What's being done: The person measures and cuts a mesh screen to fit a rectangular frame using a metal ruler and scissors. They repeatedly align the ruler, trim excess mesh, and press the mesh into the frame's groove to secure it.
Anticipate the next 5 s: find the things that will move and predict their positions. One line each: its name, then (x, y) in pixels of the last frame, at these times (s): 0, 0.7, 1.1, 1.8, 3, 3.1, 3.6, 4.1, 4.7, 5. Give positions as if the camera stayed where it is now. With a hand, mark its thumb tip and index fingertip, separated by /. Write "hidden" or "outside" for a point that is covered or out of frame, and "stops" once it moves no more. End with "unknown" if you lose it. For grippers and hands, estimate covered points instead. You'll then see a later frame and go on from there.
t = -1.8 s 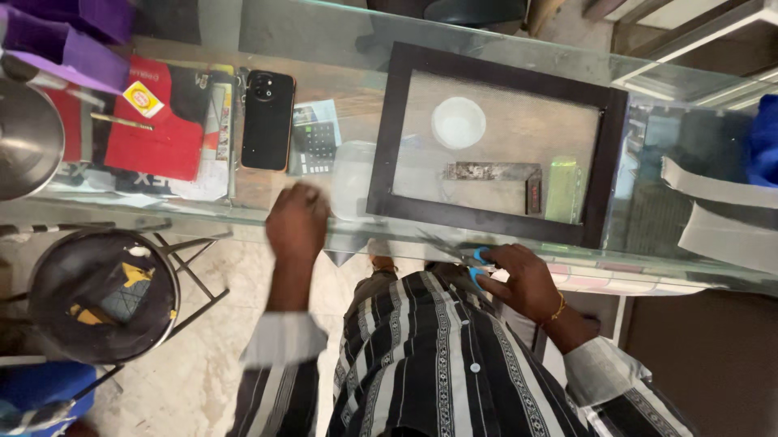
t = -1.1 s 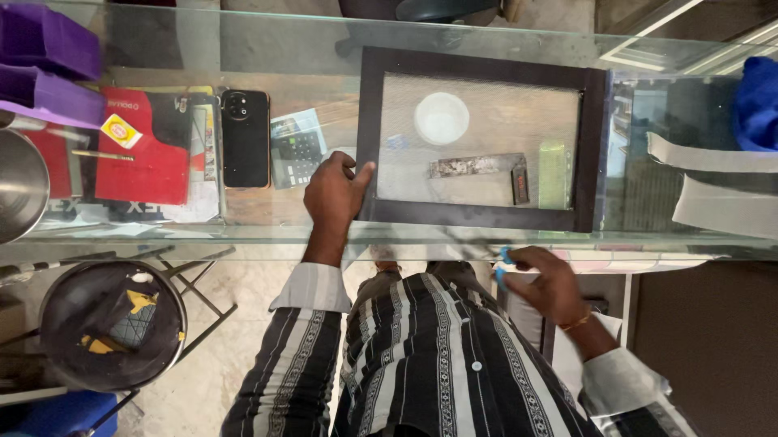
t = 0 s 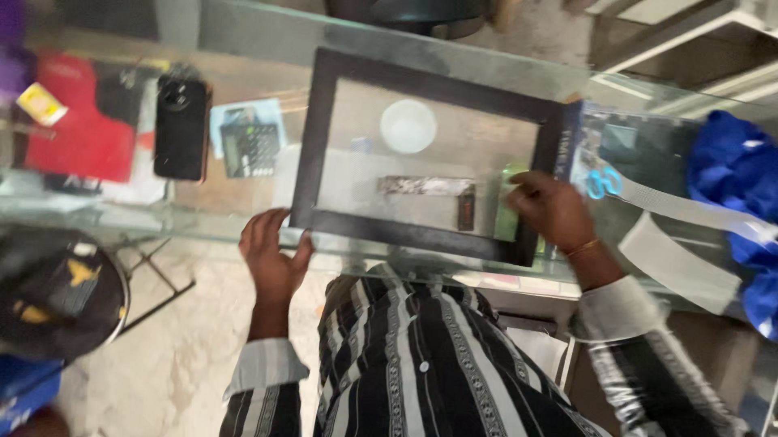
L-shaped metal ruler: (435, 187) (479, 179) (440, 188) (317, 137) (372, 200) (375, 201) (364, 208) stops
left hand: (306, 234)/(287, 212) (303, 217)/(288, 200) (309, 170)/(293, 159) (323, 149)/(313, 110) (336, 166)/(316, 119) stops
right hand: (506, 197)/(512, 179) (492, 198)/(479, 182) (489, 185)/(473, 171) (353, 145)/(363, 140) (410, 212)/(407, 202) (410, 210)/(408, 201) (402, 219)/(400, 209) (393, 232)/(392, 215) (397, 227)/(396, 215) (398, 228)/(397, 214)

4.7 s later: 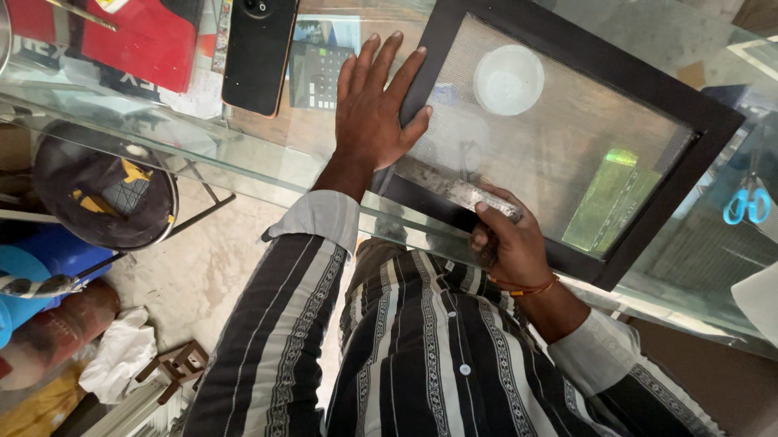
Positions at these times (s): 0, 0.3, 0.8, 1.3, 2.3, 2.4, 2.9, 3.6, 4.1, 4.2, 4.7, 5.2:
dark rectangular frame with fitted mesh: (554, 134) (554, 134) (554, 134) (554, 134) (554, 134) (554, 134) (554, 134) (554, 134) (554, 134) (554, 134) (554, 134) (526, 169)
L-shaped metal ruler: (464, 193) (465, 191) (445, 210) (461, 125) (439, 101) (436, 103) (423, 119) (439, 132) (624, 232) (666, 253) (721, 283) (675, 267)
left hand: (425, 110)/(419, 52) (424, 110)/(419, 50) (424, 110)/(419, 51) (419, 97)/(409, 55) (421, 92)/(411, 50) (421, 92)/(410, 50) (424, 94)/(416, 53) (416, 101)/(412, 60) (412, 99)/(406, 60) (406, 99)/(401, 62) (448, 215)/(448, 169) (445, 242)/(455, 212)
right hand: (482, 206)/(478, 187) (482, 206)/(479, 186) (441, 232)/(444, 199) (481, 120)/(489, 118) (464, 100)/(472, 96) (461, 102)/(468, 97) (444, 128)/(444, 109) (452, 124)/(453, 108) (632, 226)/(628, 224) (674, 247)/(667, 243) (714, 287)/(703, 288) (657, 283)/(682, 280)

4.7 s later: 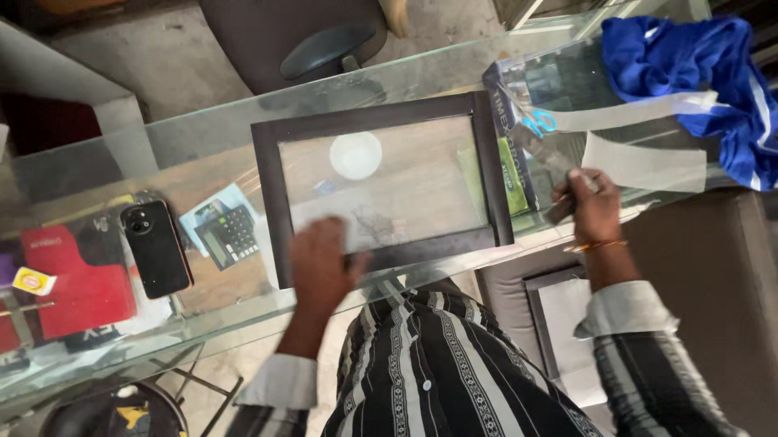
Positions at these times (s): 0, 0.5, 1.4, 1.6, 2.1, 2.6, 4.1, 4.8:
dark rectangular frame with fitted mesh: (383, 188) (381, 190) (337, 98) (335, 122) (349, 138) (341, 142) (86, 349) (150, 271)
L-shaped metal ruler: (559, 168) (528, 176) (517, 178) stops
black smartphone with orange trim: (157, 248) (157, 248) (157, 248) (157, 248) (157, 248) (157, 248) hidden (338, 169)
left hand: (363, 257)/(339, 227) (373, 277)/(361, 251) (225, 273)/(253, 233) (220, 251)/(253, 219) (256, 260)/(286, 242) (285, 294)/(291, 280) (208, 414)/outside (237, 323)/(212, 336)
right hand: (574, 172)/(572, 178) (544, 197)/(560, 183) (536, 214)/(493, 188) (481, 211)/(471, 182) (479, 212)/(465, 199) (459, 221)/(449, 210) (215, 274)/(186, 258) (370, 192)/(367, 167)

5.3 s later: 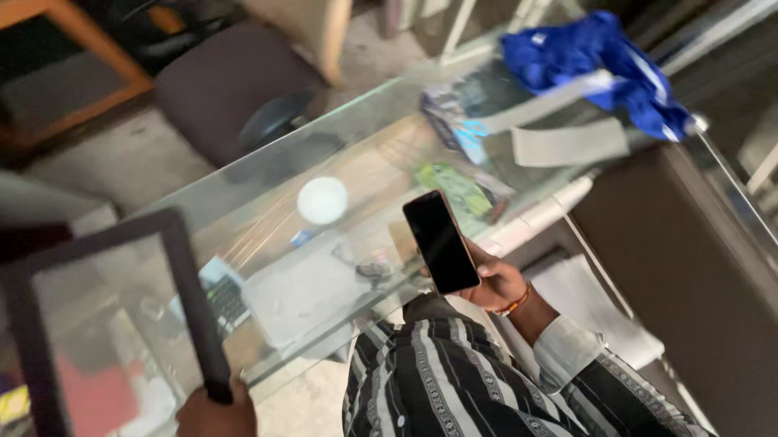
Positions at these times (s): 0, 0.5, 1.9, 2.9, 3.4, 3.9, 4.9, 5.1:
dark rectangular frame with fitted mesh: (109, 340) (109, 313) hidden (124, 339) stops
L-shaped metal ruler: (474, 182) (474, 182) (451, 202) (454, 194) (333, 253) (331, 278) (331, 278) (340, 272)
black smartphone with orange trim: (441, 242) (573, 173) (580, 120) stops
dark frame with overhanging untrimmed mesh: (590, 310) (590, 310) (566, 332) (706, 315) (665, 195) (415, 192) (469, 258) (509, 240)
left hand: (238, 381)/(224, 397) (260, 347)/(228, 350) (485, 235)/(475, 235) (471, 232)/(465, 222) (372, 298)/(344, 281) (464, 356)/(438, 296) (309, 248)/(331, 242) (370, 288)/(355, 265)
right hand: (483, 270)/(441, 228) (596, 172)/(575, 182) (559, 271)/(551, 266) (764, 281)/(756, 251) outside (470, 308)/(460, 296) (528, 294)/(517, 291) (558, 287)/(553, 288)

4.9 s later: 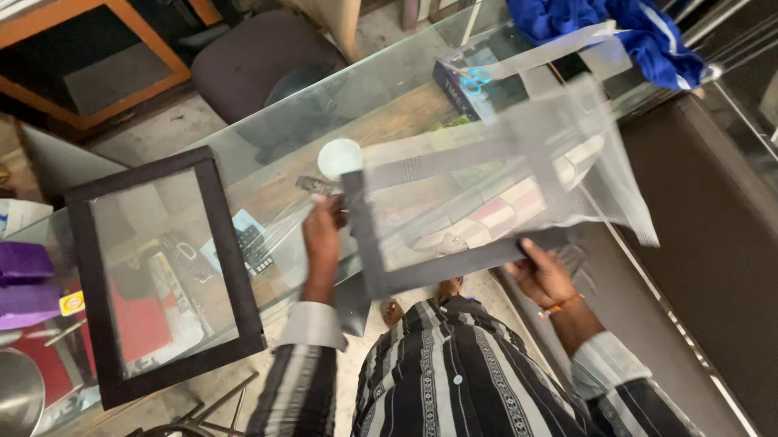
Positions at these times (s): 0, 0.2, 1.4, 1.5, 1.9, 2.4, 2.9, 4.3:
blue-handled scissors: (467, 76) (467, 76) (467, 76) (467, 76) (465, 76) (500, 68) (568, 36) (521, 157)
L-shaped metal ruler: (321, 187) (340, 192) (279, 240) stops
dark frame with overhanging untrimmed mesh: (468, 206) (510, 195) (381, 188) (380, 184) (380, 170) (381, 171) stops
left hand: (319, 190)/(340, 191) (375, 233)/(361, 211) (392, 243)/(380, 222) (392, 240)/(380, 219) (392, 225)/(381, 203) (467, 187)/(453, 163) (469, 166)/(465, 152) (466, 173)/(465, 149)
right hand: (526, 242)/(516, 240) (557, 238)/(552, 238) (489, 212)/(479, 210) (513, 186)/(503, 185) (464, 88)/(469, 74) (499, 68)/(493, 71) (555, 43)/(554, 29) (531, 175)/(530, 157)

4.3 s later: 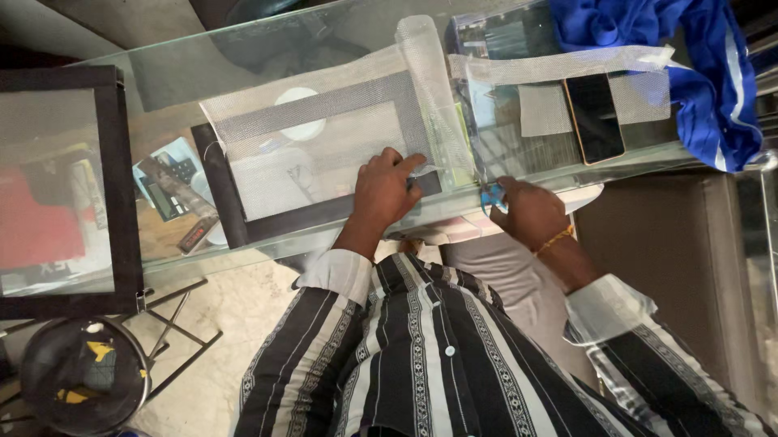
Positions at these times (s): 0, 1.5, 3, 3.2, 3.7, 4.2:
blue-handled scissors: (486, 188) (440, 232) (436, 219) (436, 217) (440, 212) (434, 203)
right hand: (493, 210)/(502, 187) (450, 251)/(447, 245) (437, 232)/(447, 230) (437, 232)/(442, 231) (445, 232)/(456, 225) (435, 219)/(447, 214)

